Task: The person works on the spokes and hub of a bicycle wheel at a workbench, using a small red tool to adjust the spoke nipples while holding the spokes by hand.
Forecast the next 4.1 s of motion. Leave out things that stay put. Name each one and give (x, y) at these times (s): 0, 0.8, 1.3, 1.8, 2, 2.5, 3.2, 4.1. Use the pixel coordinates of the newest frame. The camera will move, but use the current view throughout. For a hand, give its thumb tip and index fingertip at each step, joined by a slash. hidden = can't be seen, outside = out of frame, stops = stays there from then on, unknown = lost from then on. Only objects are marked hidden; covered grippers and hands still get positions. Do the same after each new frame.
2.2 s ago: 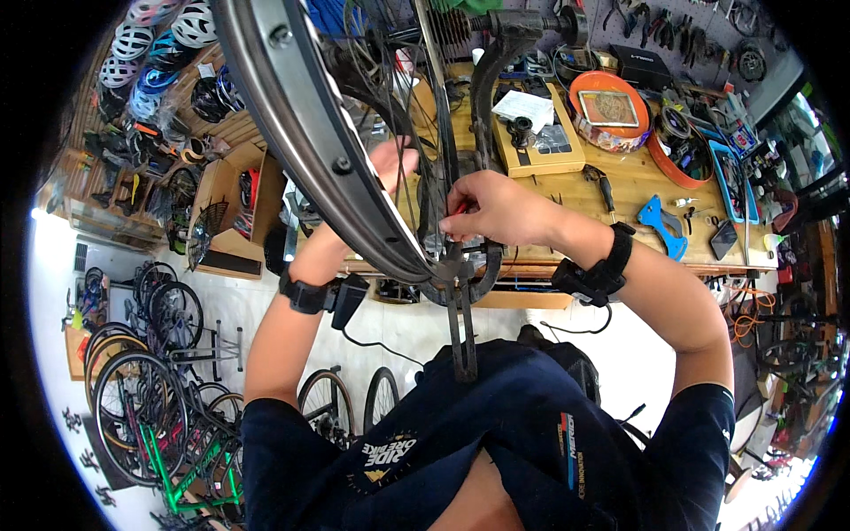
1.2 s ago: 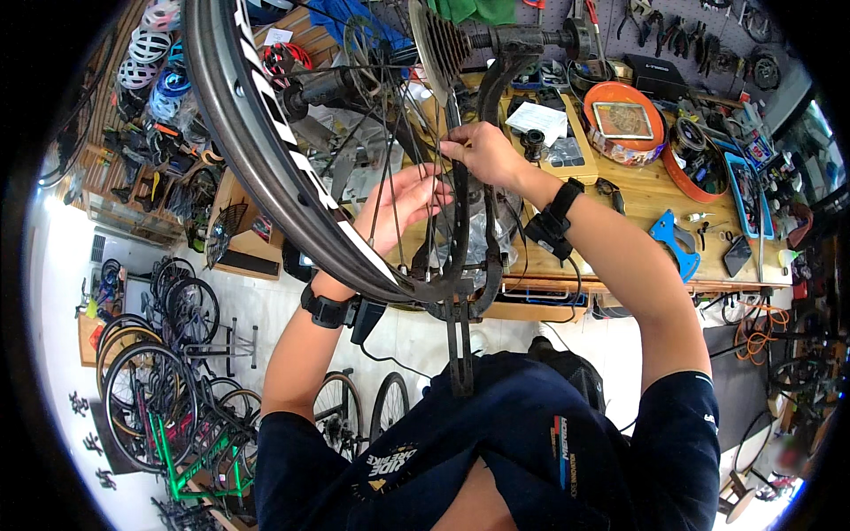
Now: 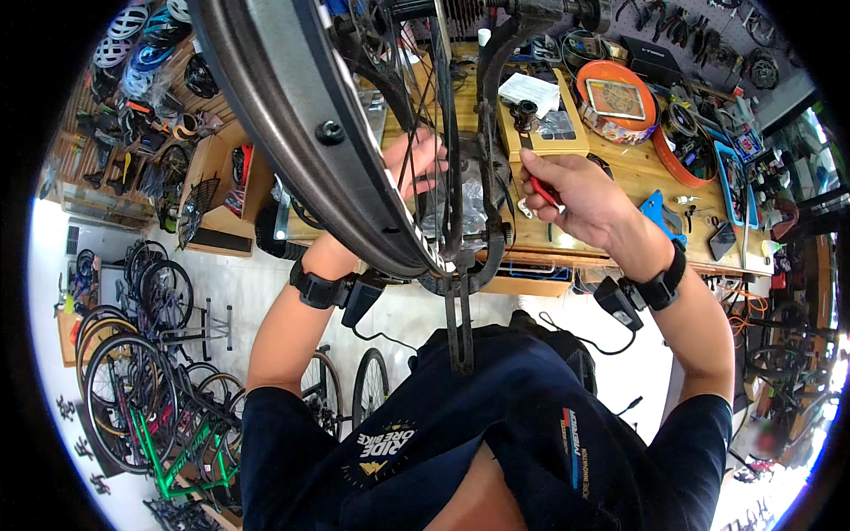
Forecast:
red spoke wrench: (542, 194) (470, 194) (465, 203) (449, 197) (448, 195) (449, 197) (452, 201) (459, 195)
black spoked bicycle wheel: (348, 114) (342, 113) (341, 114) (346, 115) (346, 117) (352, 120) (363, 121) (370, 120)
left hand: (428, 138)/(435, 134) (435, 142)/(445, 147) (432, 143)/(444, 149) (434, 144)/(445, 150) (433, 144)/(445, 150) (433, 141)/(444, 149) (433, 142)/(444, 152) (434, 183)/(438, 186)
right hand: (525, 153)/(521, 177) (471, 195)/(460, 185) (473, 207)/(455, 192) (434, 206)/(434, 203) (430, 212)/(448, 217) (424, 215)/(452, 218) (438, 215)/(444, 222) (450, 219)/(468, 202)

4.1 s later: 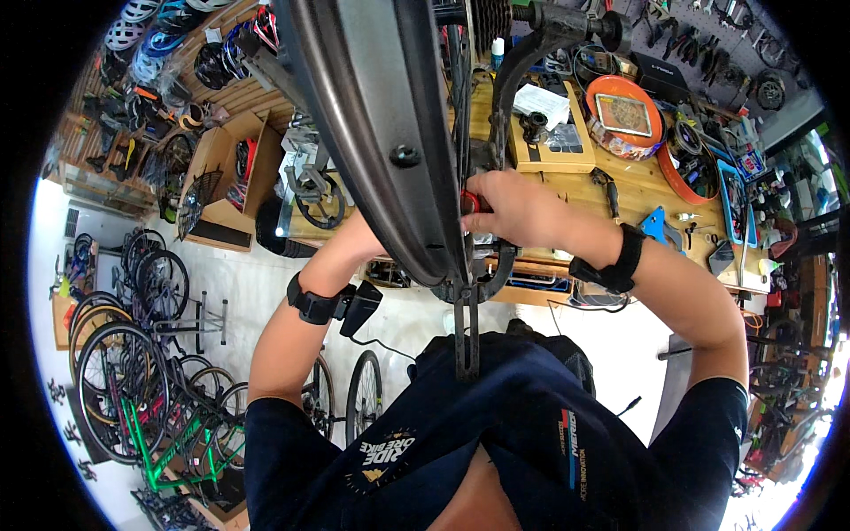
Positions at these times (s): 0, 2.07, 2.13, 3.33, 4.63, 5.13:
red spoke wrench: (471, 203) (459, 220) (455, 221) (459, 222) (455, 201) (459, 192)
black spoked bicycle wheel: (388, 122) (363, 122) (361, 122) (368, 118) (344, 126) (352, 118)
left hand: (450, 190)/(451, 193) (467, 208)/(482, 207) (458, 204)/(477, 206) (450, 204)/(483, 201) (477, 205)/(456, 217) (422, 125)/(458, 138)
right hand: (462, 227)/(480, 211) (445, 147)/(466, 155) (444, 147)/(465, 156) (442, 144)/(463, 155) (458, 164)/(480, 166) (468, 180)/(465, 183)

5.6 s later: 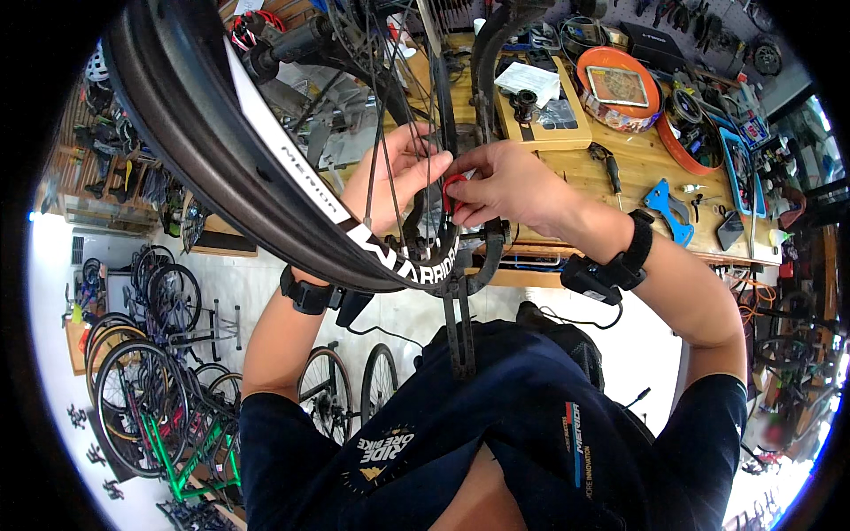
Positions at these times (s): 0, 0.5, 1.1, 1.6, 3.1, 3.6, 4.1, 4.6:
red spoke wrench: (453, 194) (452, 197) (442, 202) (443, 191) (440, 199) (432, 209) (432, 213) (438, 189)
black spoked bicycle wheel: (316, 122) (326, 119) (330, 117) (331, 129) (338, 105) (335, 107) (335, 110) (329, 114)
left hand: (444, 160)/(437, 132) (444, 160)/(438, 130) (435, 159)/(435, 133) (451, 199)/(448, 199) (466, 199)/(439, 206) (451, 202)/(464, 192) (437, 205)/(452, 196) (459, 196)/(455, 183)
right hand: (451, 187)/(450, 189) (437, 198)/(455, 196) (433, 208)/(427, 175) (464, 214)/(458, 177) (413, 131)/(448, 141) (408, 134)/(444, 150) (412, 136)/(441, 141) (448, 177)/(460, 169)

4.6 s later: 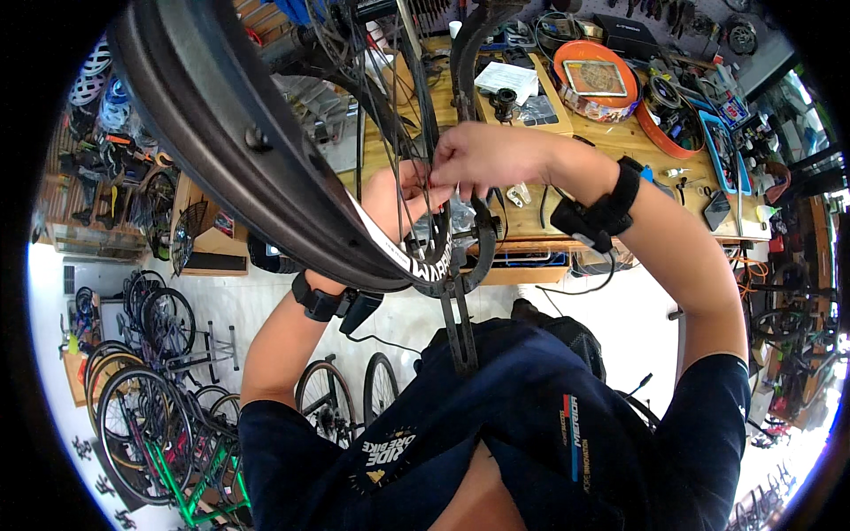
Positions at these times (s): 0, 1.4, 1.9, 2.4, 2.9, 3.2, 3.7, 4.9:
red spoke wrench: (426, 190) (426, 197) (423, 184) (431, 196) (429, 199) (428, 201) hidden (448, 197)
black spoked bicycle wheel: (313, 122) (305, 125) (340, 128) (372, 128) (440, 145) (448, 137) (411, 135) (306, 128)
left hand: (447, 195)/(442, 183) (409, 142)/(408, 137) (429, 135)/(422, 134) (424, 134)/(426, 138) (435, 147)/(445, 147) (436, 136)/(439, 107) (425, 148)/(433, 144) (384, 132)/(403, 123)
right hand: (435, 177)/(446, 169) (419, 206)/(439, 196) (408, 205)/(429, 199) (415, 202)/(414, 205) (422, 193)/(437, 198) (434, 187)/(440, 197) (429, 209)/(427, 211) (441, 191)/(441, 193)

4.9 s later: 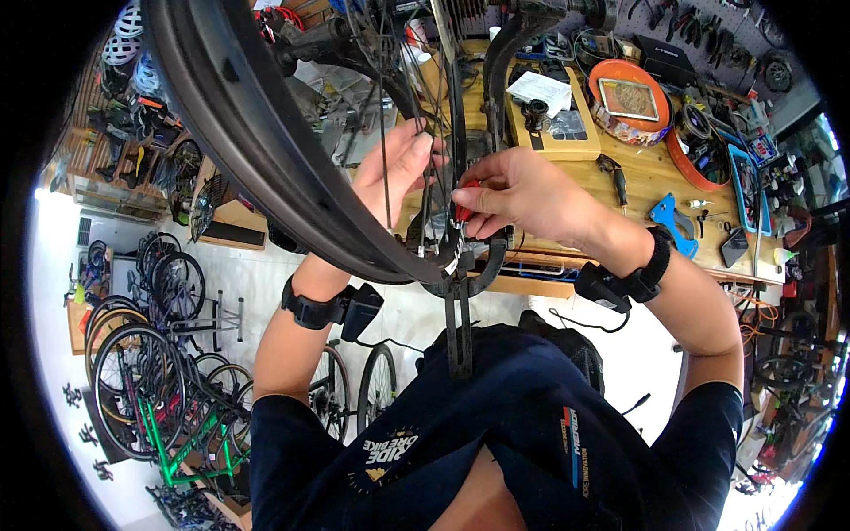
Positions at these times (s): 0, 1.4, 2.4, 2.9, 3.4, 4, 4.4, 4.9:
red spoke wrench: (465, 203) (446, 198) (447, 194) (446, 207) stops
left hand: (409, 132)/(430, 125) (436, 146)/(434, 121) (428, 137)/(440, 142) (420, 135)/(439, 133) (429, 137)/(441, 131) stops
right hand: (459, 196)/(459, 197) (429, 212)/(463, 210) (411, 211)/(434, 205) (440, 222)/(453, 224) (437, 229)/(462, 224) (429, 208)/(442, 165) (432, 212)/(450, 220) (441, 218)/(459, 217)

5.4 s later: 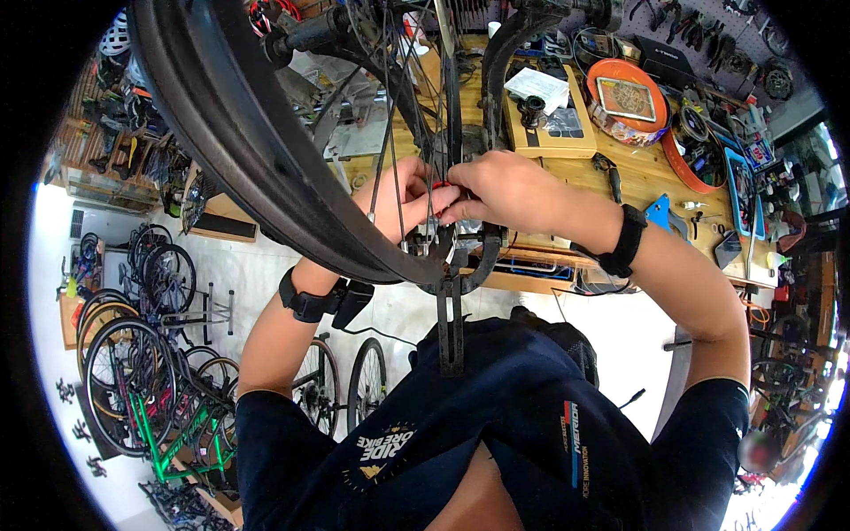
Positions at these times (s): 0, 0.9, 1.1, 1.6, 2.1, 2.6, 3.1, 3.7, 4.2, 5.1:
black spoked bicycle wheel: (324, 117) (358, 118) (367, 119) (362, 108) (338, 100) (322, 102) (319, 104) (320, 109) (318, 115) (338, 108)
left hand: (447, 195)/(435, 184) (446, 202)/(469, 186) (421, 187)/(467, 179) (456, 205)/(456, 197) (465, 197)/(450, 190) (464, 203)/(440, 204) (399, 146)/(419, 138) (421, 150)/(425, 122) (425, 150)/(426, 121) (431, 153)/(426, 119)
right hand: (450, 219)/(465, 195) (418, 155)/(421, 153) (418, 160)/(420, 167) (418, 153)/(429, 162) (426, 150)/(432, 157) (443, 192)/(460, 198) (445, 189)/(460, 183) (462, 191)/(451, 186) (456, 197)/(448, 190) (428, 202)/(447, 180)

